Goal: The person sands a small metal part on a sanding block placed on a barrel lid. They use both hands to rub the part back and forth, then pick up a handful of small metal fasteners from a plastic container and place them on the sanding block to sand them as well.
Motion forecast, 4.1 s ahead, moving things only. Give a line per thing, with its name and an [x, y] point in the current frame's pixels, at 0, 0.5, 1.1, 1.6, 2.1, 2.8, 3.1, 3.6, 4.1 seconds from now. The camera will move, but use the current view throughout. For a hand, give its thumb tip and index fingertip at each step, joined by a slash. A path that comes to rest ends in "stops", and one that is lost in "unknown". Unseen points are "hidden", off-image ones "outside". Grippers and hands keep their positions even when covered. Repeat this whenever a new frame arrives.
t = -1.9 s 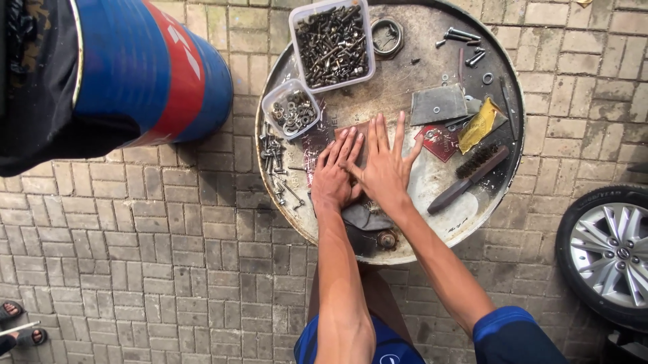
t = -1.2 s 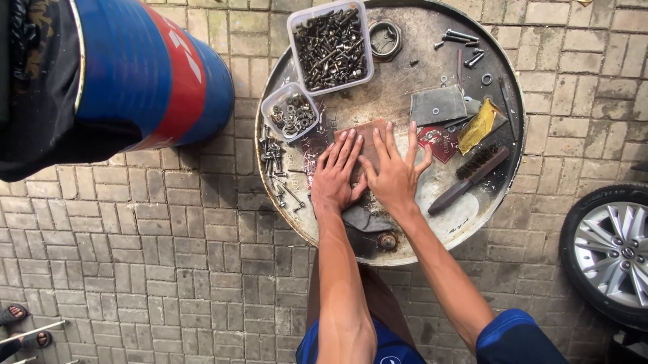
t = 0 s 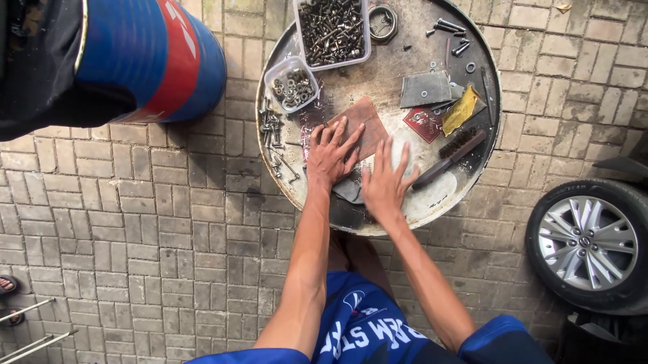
reddish-brown sandpaper piece: [357, 128] [360, 127] [360, 127] [359, 126] [360, 126] [360, 140] [361, 142] stops
left hand: [357, 145]/[364, 126] [359, 145]/[366, 125] [358, 145]/[364, 125] [357, 146]/[365, 126] [359, 144]/[366, 125] [361, 161]/[361, 148] [361, 161]/[364, 148] [362, 161]/[362, 150] [354, 163]/[356, 129]
right hand: [365, 167]/[379, 143] [357, 169]/[376, 143] [355, 181]/[367, 151] [359, 177]/[369, 143] [370, 163]/[385, 127] [371, 165]/[373, 126] [370, 189]/[380, 153] stops

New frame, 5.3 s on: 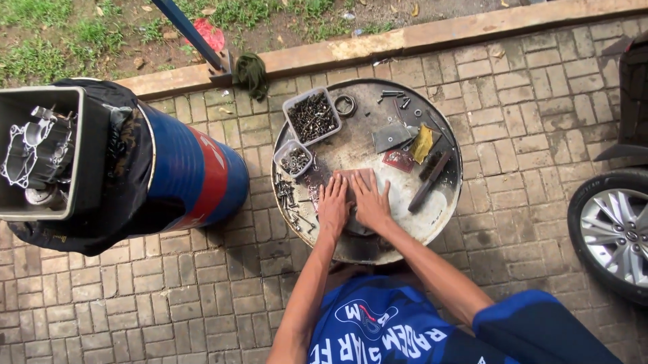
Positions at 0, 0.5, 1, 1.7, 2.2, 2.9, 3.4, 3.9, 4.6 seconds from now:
right hand: [362, 210]/[352, 177] [372, 200]/[365, 174] [358, 204]/[356, 178] [357, 205]/[353, 180] [356, 203]/[355, 175] [371, 214]/[361, 190] [382, 215]/[374, 191] [373, 201]/[374, 192] [373, 200]/[377, 195]

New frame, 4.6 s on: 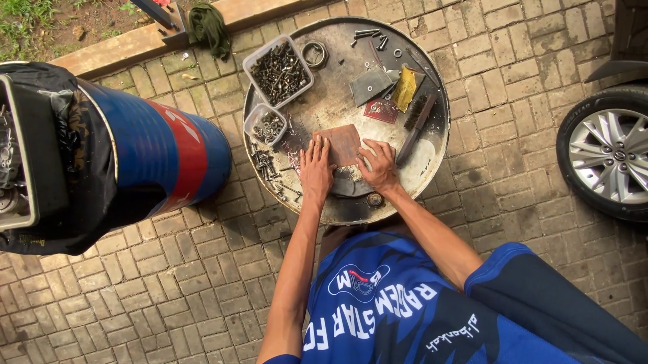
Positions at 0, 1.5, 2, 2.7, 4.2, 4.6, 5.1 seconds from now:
reddish-brown sandpaper piece: [337, 146] [337, 146] [337, 138] [331, 133] stops
left hand: [336, 167]/[327, 140] [359, 176]/[353, 153] [354, 170]/[349, 152] [355, 171]/[347, 151] [350, 166]/[339, 150] stops
right hand: [356, 157]/[359, 150] [359, 155]/[359, 149] [355, 157]/[356, 149] [353, 156]/[345, 146] [354, 156]/[346, 145] [355, 165]/[343, 156] [355, 154]/[344, 140]

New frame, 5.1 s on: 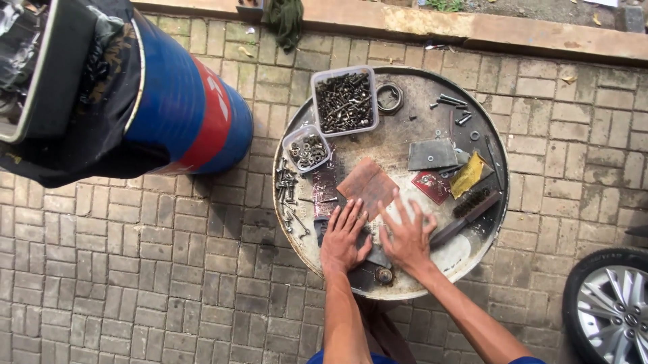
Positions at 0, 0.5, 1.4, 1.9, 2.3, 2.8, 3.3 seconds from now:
right hand: [382, 225]/[377, 205] [383, 223]/[377, 205] [379, 228]/[368, 210] [377, 223]/[374, 205] [374, 225]/[368, 208] [368, 204]/[362, 188] [379, 178]/[370, 165]

